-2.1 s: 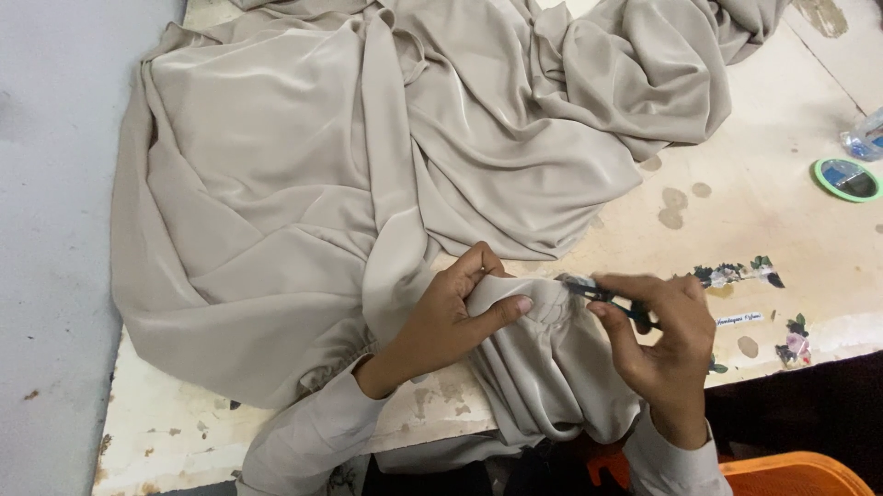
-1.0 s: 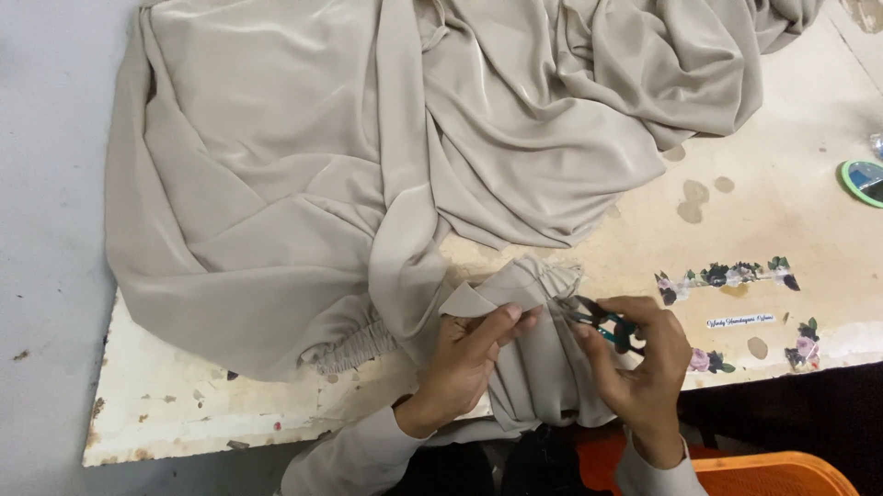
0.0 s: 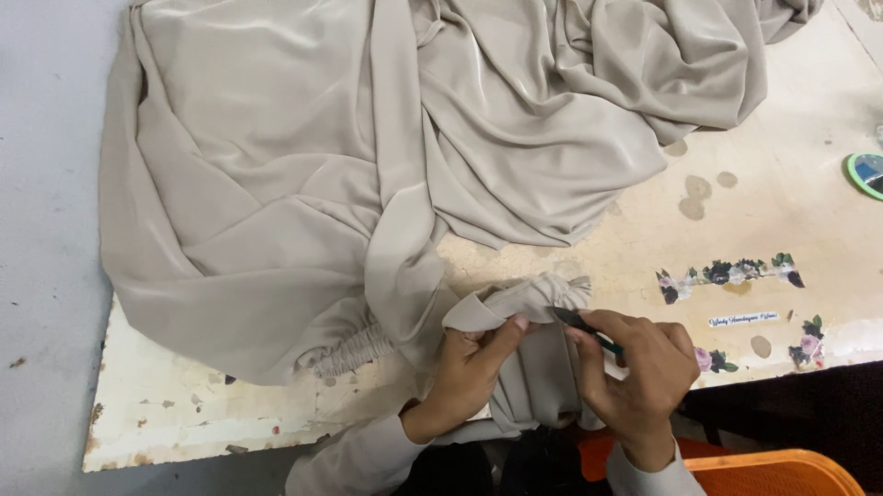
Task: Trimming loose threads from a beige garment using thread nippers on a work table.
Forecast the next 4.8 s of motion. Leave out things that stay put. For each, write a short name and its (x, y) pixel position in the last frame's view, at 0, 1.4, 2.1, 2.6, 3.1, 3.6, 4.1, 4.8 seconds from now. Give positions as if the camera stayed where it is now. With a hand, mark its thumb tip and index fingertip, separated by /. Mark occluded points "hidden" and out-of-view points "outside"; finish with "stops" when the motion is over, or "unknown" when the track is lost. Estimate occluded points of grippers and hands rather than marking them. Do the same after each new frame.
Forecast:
teal-handled thread nippers: (589, 331) (609, 333) (590, 334) (571, 344) (590, 352) (588, 318) (614, 348) (638, 320)
beige garment with elastic waistband and label: (531, 351) (541, 360) (527, 362) (522, 365) (527, 366) (514, 391) (525, 383) (500, 366)
left hand: (523, 317)/(537, 323) (521, 330)/(537, 307) (516, 328)/(513, 320) (522, 329)/(509, 333) (506, 335)/(512, 338) (477, 366)/(494, 337) (497, 367)/(488, 324) (427, 292)/(411, 294)
right hand: (577, 320)/(588, 316) (588, 328)/(597, 319) (565, 343)/(574, 315) (555, 342)/(573, 328) (566, 347)/(583, 334) (544, 329)/(537, 293) (544, 325)/(543, 295) (586, 316)/(581, 319)

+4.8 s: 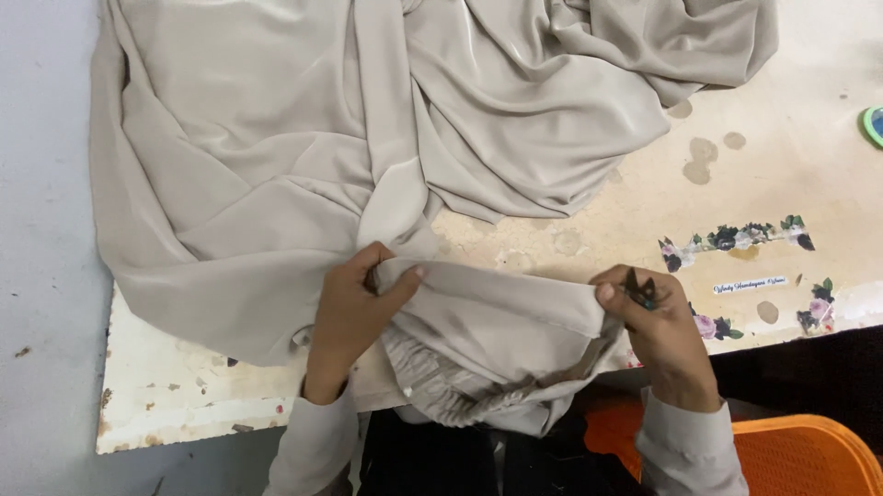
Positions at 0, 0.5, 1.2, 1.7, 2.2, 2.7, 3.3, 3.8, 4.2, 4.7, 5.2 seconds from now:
teal-handled thread nippers: (642, 293) (549, 323) (617, 309) (573, 333) (656, 303) (657, 289) (549, 310) (537, 313) (540, 316) (540, 322) (576, 348)
beige garment with elastic waistband and label: (499, 344) (481, 359) (511, 345) (501, 345) (464, 342) (512, 344) (500, 344) (499, 350) stops
left hand: (423, 272)/(408, 275) (464, 260)/(462, 288) (442, 259)/(467, 251) (460, 261)/(486, 264) (373, 244)/(401, 231) (450, 275)/(454, 280) (453, 262)/(462, 267) (459, 272)/(483, 277) (461, 274)/(467, 299) (466, 273)/(484, 274) (461, 275)/(482, 266)
right hand: (587, 291)/(582, 295) (535, 334)/(540, 289) (570, 270)/(578, 259) (548, 295)/(538, 304) (621, 273)/(629, 249) (594, 285)/(610, 254) (546, 307)/(556, 299) (541, 315)/(548, 303) (541, 318)/(551, 305) (543, 326)/(550, 312) (539, 340)/(564, 317)

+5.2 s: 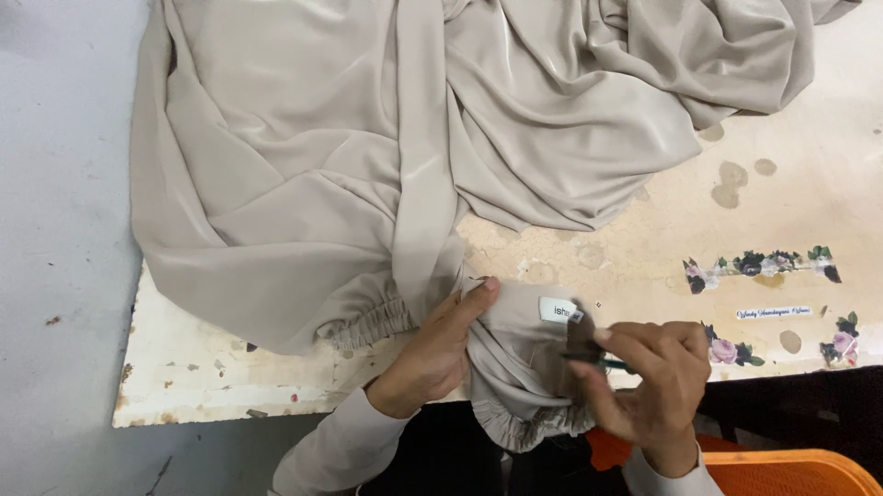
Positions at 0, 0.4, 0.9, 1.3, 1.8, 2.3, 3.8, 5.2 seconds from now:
teal-handled thread nippers: (603, 361) (608, 458) (558, 323) (547, 324) (607, 369) (723, 363) (538, 328) (609, 395)
left hand: (491, 281)/(509, 274) (481, 271)/(505, 269) (483, 269)/(513, 269) (484, 271)/(512, 271) (482, 279)/(499, 267) (460, 272)/(474, 262) (475, 280)/(495, 275) (476, 275)/(485, 274)
right hand: (565, 351)/(593, 330) (570, 448)/(550, 429) (561, 322)/(566, 310) (567, 332)/(553, 321) (568, 360)/(561, 366) (724, 320)/(703, 308) (542, 327)/(544, 318) (555, 389)/(573, 354)

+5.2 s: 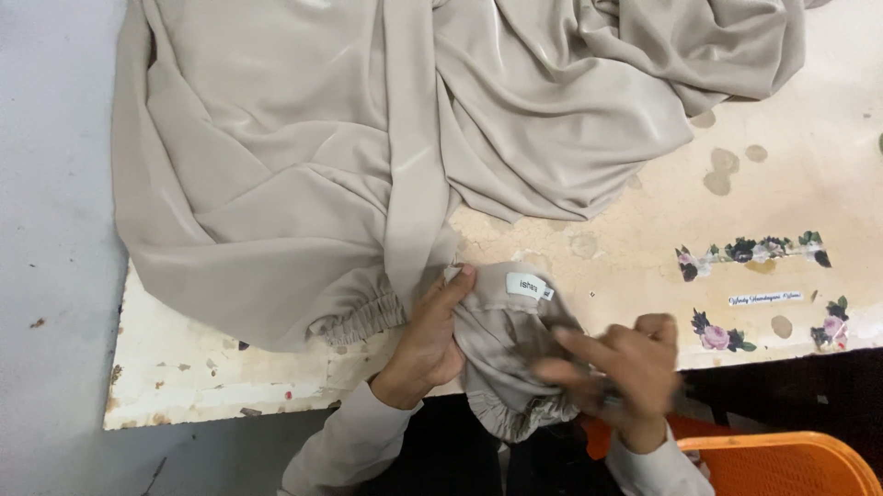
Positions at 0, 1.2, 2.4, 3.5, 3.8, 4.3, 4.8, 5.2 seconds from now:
teal-handled thread nippers: (604, 386) (577, 322) (574, 339) (589, 365) (573, 392) (724, 340) (594, 345) (586, 344)
beige garment with elastic waistband and label: (510, 353) (515, 364) (516, 366) (513, 364) (518, 366) (520, 376) stops
left hand: (470, 268)/(480, 266) (522, 292)/(500, 312) (515, 295)/(504, 279) (497, 277)/(499, 261) (504, 287)/(510, 269) (518, 340)/(509, 274) (525, 352)/(507, 270) (526, 355)/(508, 274)
right hand: (550, 381)/(569, 345) (559, 328)/(580, 294) (557, 336)/(566, 326) (556, 373)/(570, 359) (557, 340)/(545, 337) (702, 339)/(685, 305) (578, 352)/(590, 326) (561, 352)/(566, 338)

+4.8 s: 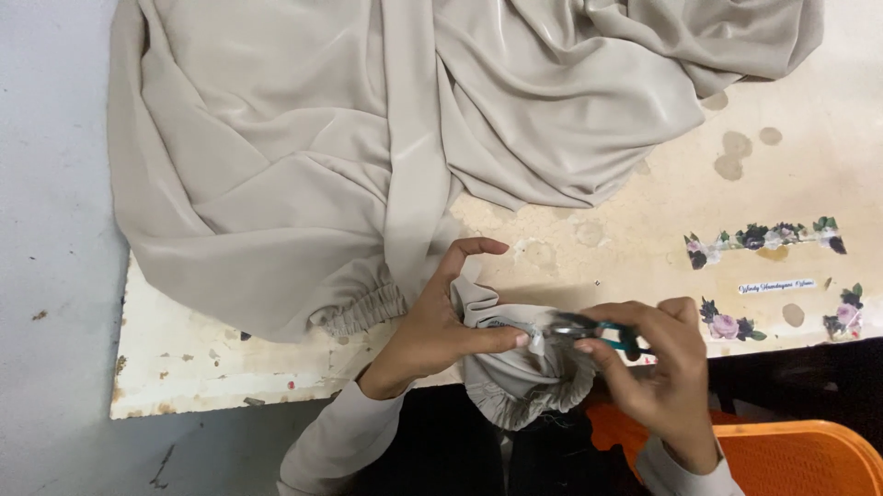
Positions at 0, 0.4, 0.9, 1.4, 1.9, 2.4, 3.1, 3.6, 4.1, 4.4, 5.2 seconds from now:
teal-handled thread nippers: (597, 332) (589, 331) (617, 340) (595, 333) (668, 307) (651, 290) (579, 323) (583, 331) (647, 350) (630, 417) (616, 330)
beige garment with elastic waistband and label: (524, 368) (523, 368) (529, 355) (497, 348) (520, 342) (531, 352) (521, 363) stops
left hand: (526, 340)/(507, 257) (527, 343)/(509, 260) (482, 308)/(482, 304) (389, 287)/(400, 277) (462, 245)/(461, 221) (549, 284)/(523, 299) (543, 295)/(531, 303) (542, 285)/(539, 297) (555, 309)/(554, 319) (553, 314)/(535, 324) (550, 315)/(527, 327)
right hand: (581, 340)/(593, 313) (563, 340)/(568, 326) (601, 307)/(595, 306) (574, 319)/(588, 289) (617, 292)/(601, 300) (608, 273)/(608, 271) (583, 322)/(582, 309) (577, 330)/(588, 316) (596, 338)/(605, 303) (587, 412)/(595, 389) (598, 323)/(603, 322)

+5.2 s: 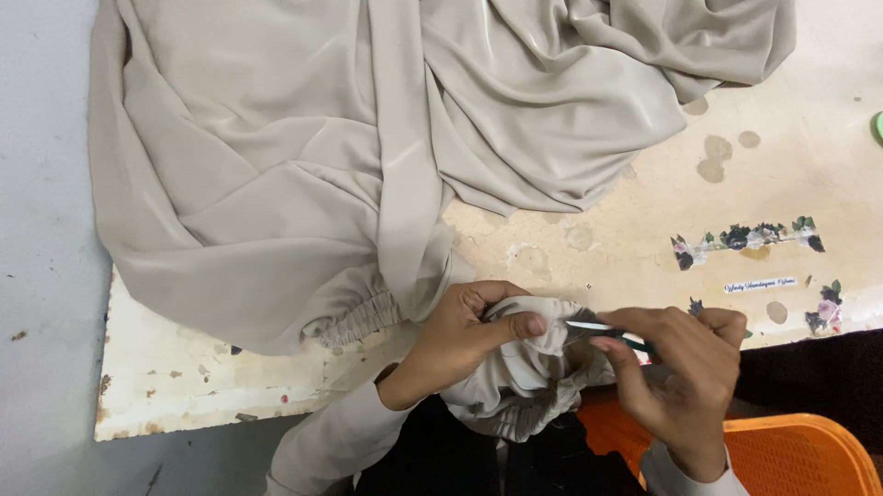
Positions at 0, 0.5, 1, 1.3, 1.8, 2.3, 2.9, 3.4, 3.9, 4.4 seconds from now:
teal-handled thread nippers: (611, 333) (618, 328) (622, 418) (591, 343) (568, 354) (589, 346) (590, 348) (581, 377) (626, 332) (669, 332)
beige garment with elastic waistband and label: (521, 372) (528, 376) (531, 387) (533, 387) (532, 388) (539, 388) (550, 390) (529, 383) (541, 374) (538, 345)
left hand: (546, 320)/(523, 332) (554, 340)/(553, 324) (528, 321)/(521, 346) (521, 325)/(505, 363) (520, 327)/(507, 363) (516, 350)/(505, 374) (514, 399)/(508, 392) (494, 328)/(513, 344) (492, 263)/(503, 283) (484, 261)/(506, 258)
right hand: (593, 326)/(598, 325) (596, 324)/(604, 314) (564, 399)/(572, 394) (585, 363)/(593, 334) (588, 347)/(584, 338) (583, 351)/(579, 336) (575, 360)/(560, 337) (566, 392)/(574, 334) (578, 330)/(571, 320) (604, 293)/(622, 271)

